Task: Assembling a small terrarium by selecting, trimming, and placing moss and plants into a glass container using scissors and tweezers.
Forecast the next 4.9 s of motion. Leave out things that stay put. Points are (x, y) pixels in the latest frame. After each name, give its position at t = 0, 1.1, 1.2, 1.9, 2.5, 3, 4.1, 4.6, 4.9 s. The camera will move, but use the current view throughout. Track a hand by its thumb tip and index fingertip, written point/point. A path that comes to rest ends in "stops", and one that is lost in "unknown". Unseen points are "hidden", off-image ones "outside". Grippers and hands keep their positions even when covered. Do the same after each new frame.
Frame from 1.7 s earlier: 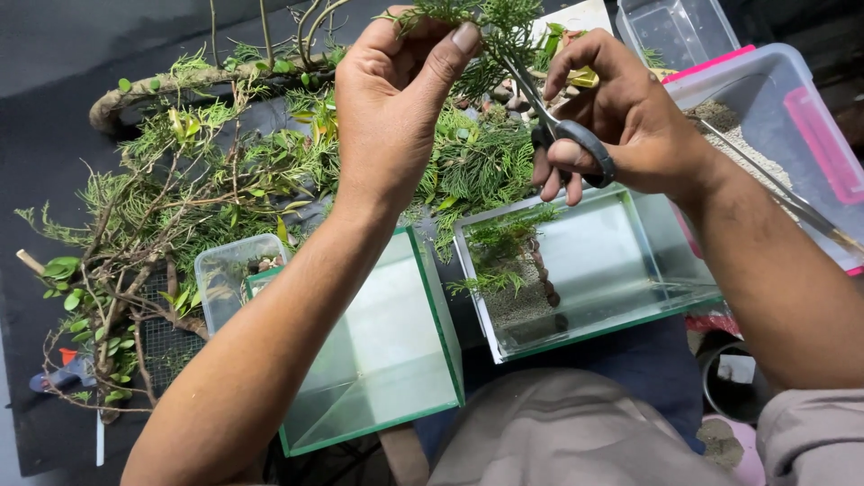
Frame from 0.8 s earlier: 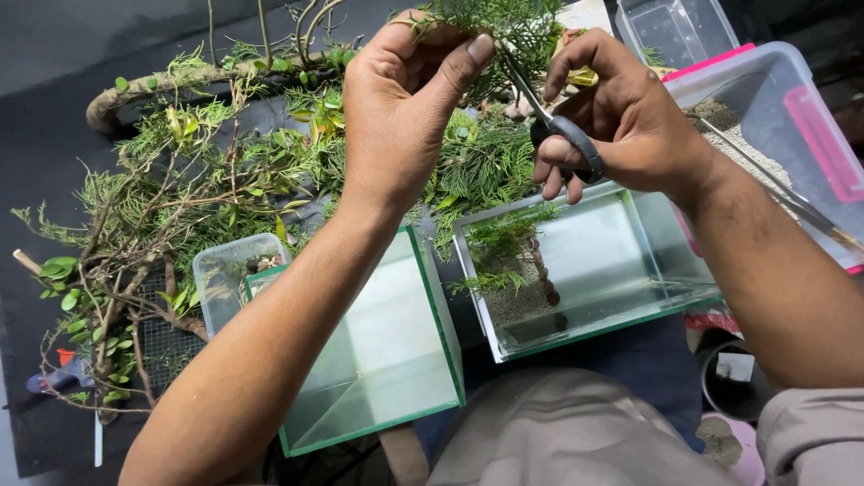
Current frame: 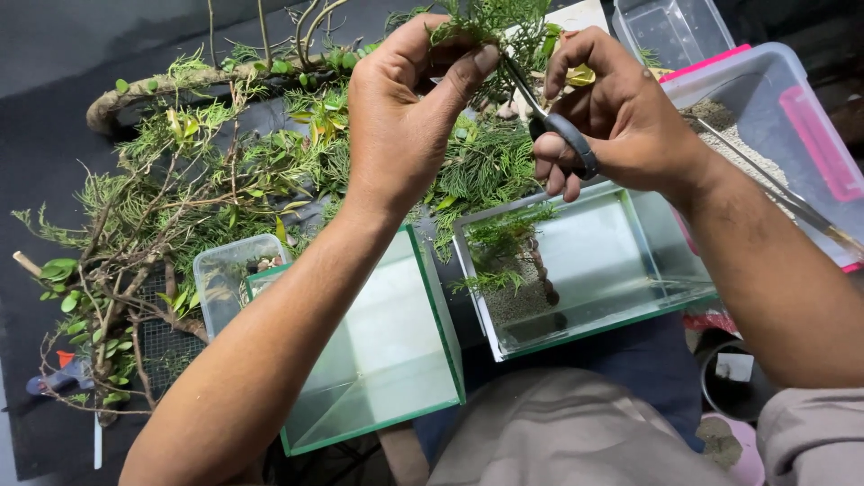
black-handled scissors: (543, 115) (543, 112) (543, 111) (541, 112) (561, 134) (556, 123) (549, 114) stops
green conifer sprig: (497, 27) (501, 31) (501, 30) (502, 31) (473, 17) (483, 18) (490, 19) stops
left hand: (495, 51)/(487, 52) (500, 55)/(488, 58) (500, 55)/(491, 53) (503, 57)/(492, 61) (451, 15)/(444, 11) (470, 29)/(462, 16) (488, 43)/(476, 49) (492, 45)/(475, 52) (486, 43)/(470, 53)
right hand: (536, 147)/(551, 93) (539, 145)/(552, 94) (537, 144)/(556, 95) (534, 145)/(555, 92) (567, 180)/(559, 109) (564, 162)/(560, 103) (549, 149)/(556, 102) (545, 147)/(560, 96) (542, 150)/(560, 92)

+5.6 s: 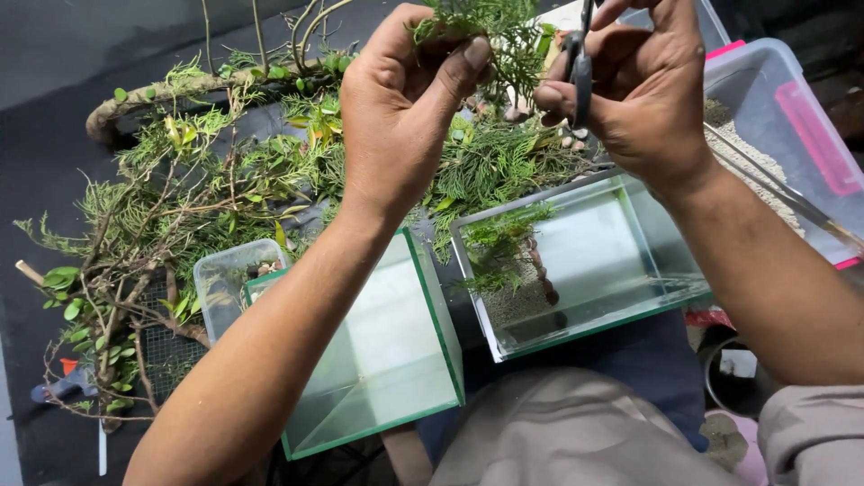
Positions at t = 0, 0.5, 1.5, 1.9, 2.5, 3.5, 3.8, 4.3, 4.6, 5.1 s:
black-handled scissors: (582, 57) (599, 31) (613, 34) (604, 46) (649, 38) (594, 94) (569, 117) (572, 127) stops
green conifer sprig: (497, 30) (458, 25) (519, 40) (518, 46) (515, 112) (499, 104) (485, 87) (480, 77) stops
left hand: (484, 47)/(470, 48) (429, 20)/(424, 0) (514, 97)/(519, 42) (514, 83)/(520, 65) (507, 123)/(482, 131) (502, 118)/(477, 134) (502, 124)/(492, 122) (498, 114)/(489, 112) (497, 112)/(487, 114) (496, 110)/(483, 117)
right hand: (532, 90)/(601, 19) (554, 48)/(571, 34) (565, 71)/outside (552, 86)/(627, 9) (610, 74)/(635, 54) (606, 96)/(594, 80) (583, 111)/(573, 104) (592, 128)/(587, 135) (627, 53)/(607, 47) (629, 71)/(622, 65)

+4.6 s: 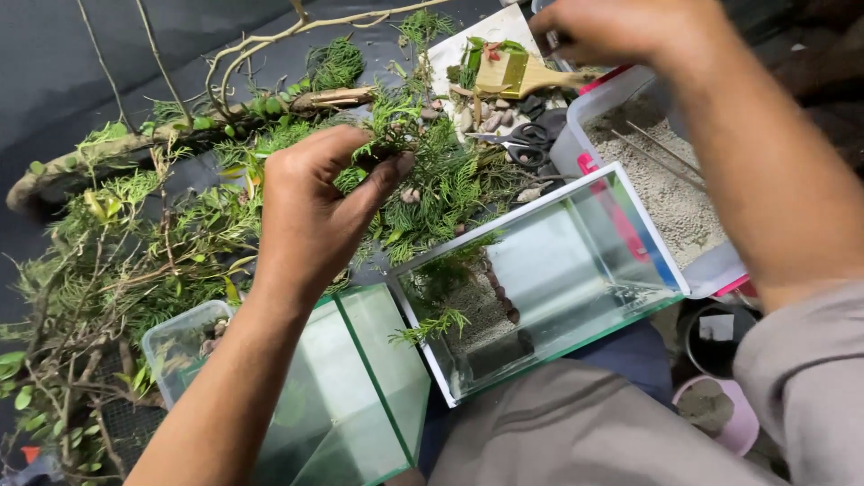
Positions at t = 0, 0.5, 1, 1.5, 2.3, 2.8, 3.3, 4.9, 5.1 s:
long metal tweezers: (675, 162) (675, 162) (675, 162) (726, 139) (665, 307) (554, 409) (482, 473) (614, 302) (548, 398)
green conifer sprig: (387, 124) (389, 126) (393, 119) (405, 128) (431, 152) (429, 166) (430, 173) (515, 300) (490, 338)
left hand: (412, 161)/(403, 162) (410, 158)/(399, 166) (414, 155)/(396, 166) (425, 161)/(416, 163) (438, 182)/(435, 169) (440, 184)/(428, 180) (440, 182)/(427, 182) (441, 188)/(442, 182) (442, 189)/(441, 179)
right hand: (559, 55)/(539, 51) (562, 75)/(555, 69) (662, 155)/(671, 113) (777, 154)/(751, 114) (730, 211)/(714, 144) (665, 191)/(633, 137) (642, 183)/(609, 149) (726, 247)/(676, 233) (685, 282)/(624, 269)

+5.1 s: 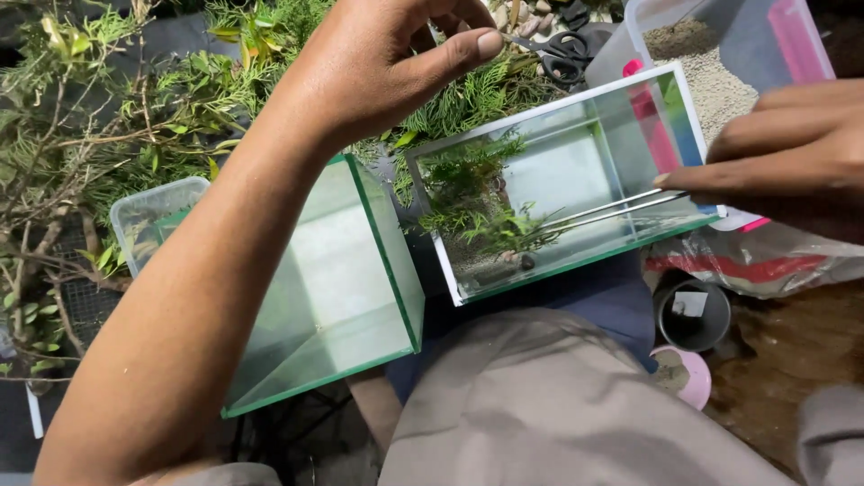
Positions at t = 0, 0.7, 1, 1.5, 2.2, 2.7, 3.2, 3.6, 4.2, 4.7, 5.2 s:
long metal tweezers: (641, 201) (588, 218) (570, 224) (569, 224) (569, 223) (579, 221) (617, 218) (602, 187) (571, 206) (551, 219) (600, 186)
green conifer sprig: (509, 232) (477, 265) (473, 269) (473, 270) (473, 266) stops
left hand: (491, 40)/(486, 39) (491, 46)/(490, 43) (495, 43)/(489, 37) (495, 43)/(490, 35) (498, 45)/(493, 36) (502, 55)/(492, 41) (515, 82)/(505, 52) stops
right hand: (724, 196)/(659, 180) (675, 197)/(599, 196) (659, 222)/(585, 205) (657, 222)/(585, 204) (657, 217)/(583, 204) (673, 204)/(583, 197) (688, 210)/(628, 189) (679, 181)/(622, 163) (666, 195)/(579, 193) (630, 208)/(572, 209) (677, 180)/(617, 169)

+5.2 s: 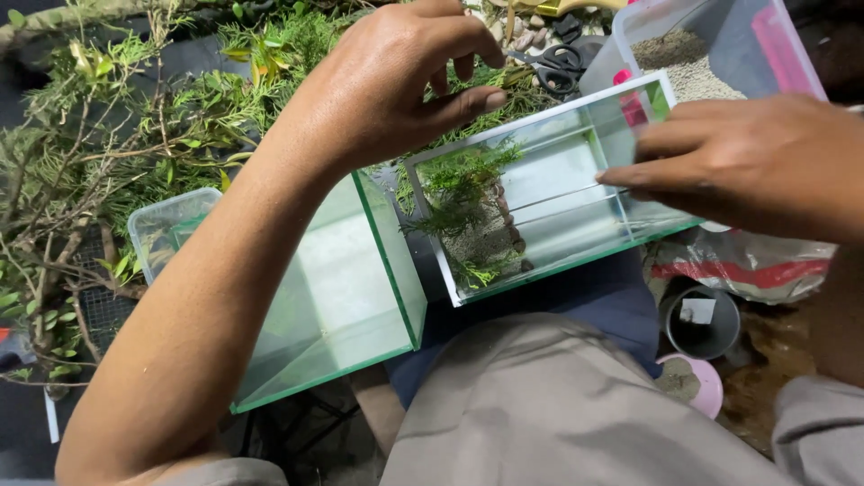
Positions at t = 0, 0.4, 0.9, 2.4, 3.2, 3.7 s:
long metal tweezers: (594, 193) (724, 119) outside outside stops
left hand: (500, 97)/(492, 71) (484, 86)/(477, 60) (437, 75)/(426, 60) (388, 82)/(379, 84) (387, 86)/(378, 85) (393, 89)/(377, 87)
right hand: (670, 186)/(611, 176) (777, 137)/(742, 95) (731, 17)/outside (490, 83)/(440, 85) (447, 95)/(404, 111) (463, 91)/(446, 88)

